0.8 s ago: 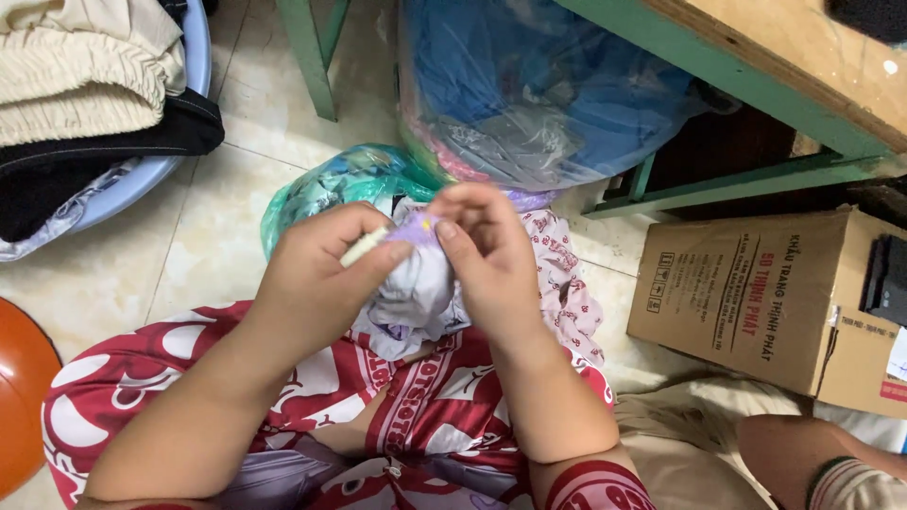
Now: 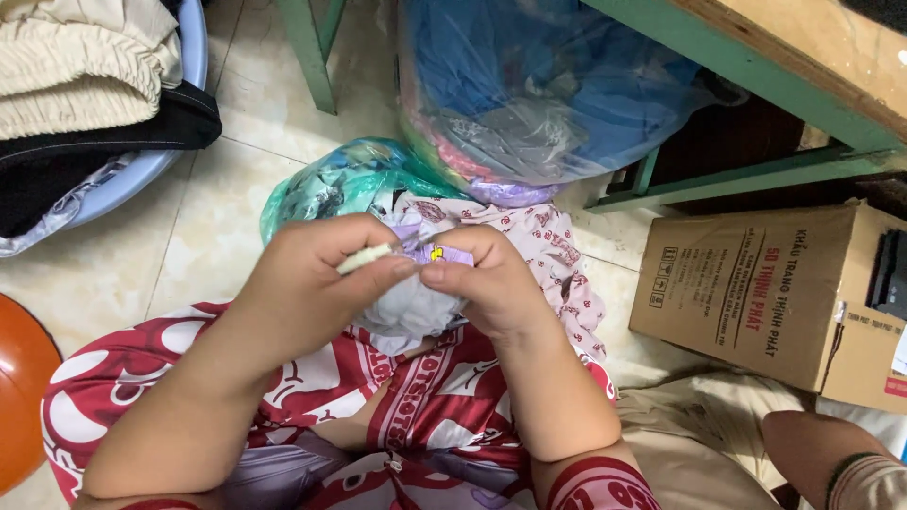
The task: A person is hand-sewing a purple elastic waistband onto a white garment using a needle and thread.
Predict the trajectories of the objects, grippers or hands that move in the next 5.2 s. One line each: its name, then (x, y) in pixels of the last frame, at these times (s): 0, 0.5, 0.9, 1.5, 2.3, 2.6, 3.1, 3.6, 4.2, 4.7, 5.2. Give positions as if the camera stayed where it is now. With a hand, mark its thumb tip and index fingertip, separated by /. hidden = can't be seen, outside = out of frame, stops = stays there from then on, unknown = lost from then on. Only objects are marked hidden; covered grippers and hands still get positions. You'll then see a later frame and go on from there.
white garment with purple waistband: (414, 288) (402, 233) (388, 236) (412, 223) (411, 227) (413, 220) (412, 230) (422, 254) (450, 226) stops
cream-handled needle tool (seam ripper): (366, 258) (383, 299) hidden hidden hidden hidden hidden (370, 250) hidden hidden hidden
left hand: (400, 271)/(399, 270) (416, 285)/(414, 239) (433, 306)/(448, 284) (391, 303)/(410, 251) (391, 291)/(403, 246) (395, 291)/(411, 239) (374, 266)/(380, 221) (397, 258)/(396, 246) (394, 291)/(414, 252) (395, 291)/(417, 249) (395, 292)/(421, 251)
right hand: (432, 275)/(431, 277) (442, 272)/(429, 258) (441, 256)/(429, 252) (452, 265)/(446, 238) (444, 273)/(434, 243) (450, 269)/(441, 242) (443, 275)/(432, 248) (460, 257)/(416, 243) (460, 262)/(453, 246) (465, 266)/(455, 242) (467, 264)/(456, 238)

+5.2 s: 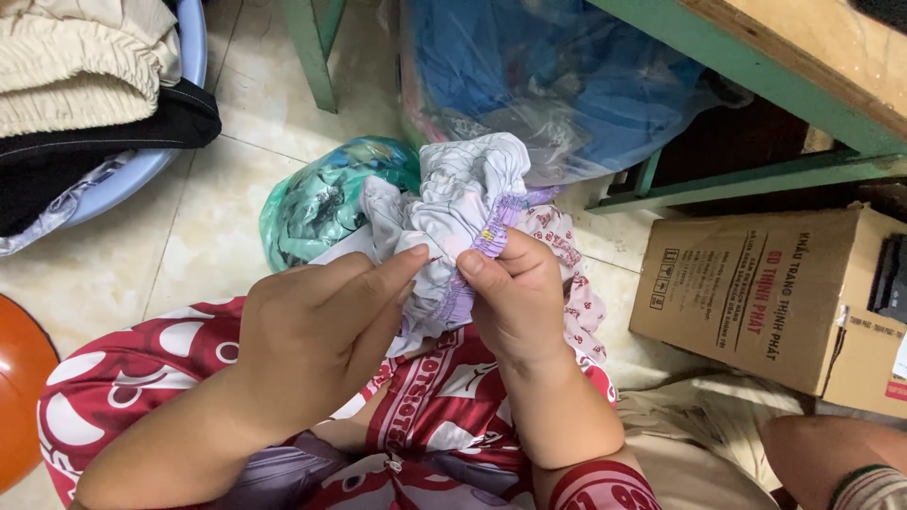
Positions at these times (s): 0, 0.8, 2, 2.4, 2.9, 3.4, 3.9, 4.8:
white garment with purple waistband: (453, 224) (453, 222) (453, 222) (448, 220) (442, 220) (428, 216) (428, 225) (426, 269)
cream-handled needle tool (seam ripper): hidden hidden hidden hidden hidden hidden (406, 287) (387, 236)
left hand: (396, 292)/(423, 251) (394, 293)/(424, 253) (390, 296)/(419, 257) (407, 299)/(428, 266) (398, 277)/(419, 243) (405, 275)/(423, 247) (412, 289)/(424, 272) (417, 247)/(410, 236)
right hand: (468, 264)/(458, 237) (468, 265)/(458, 234) (470, 270)/(460, 239) (470, 275)/(460, 241) (448, 277)/(440, 243) (432, 280)/(421, 251) (438, 279)/(421, 253) (774, 412)/(661, 408)

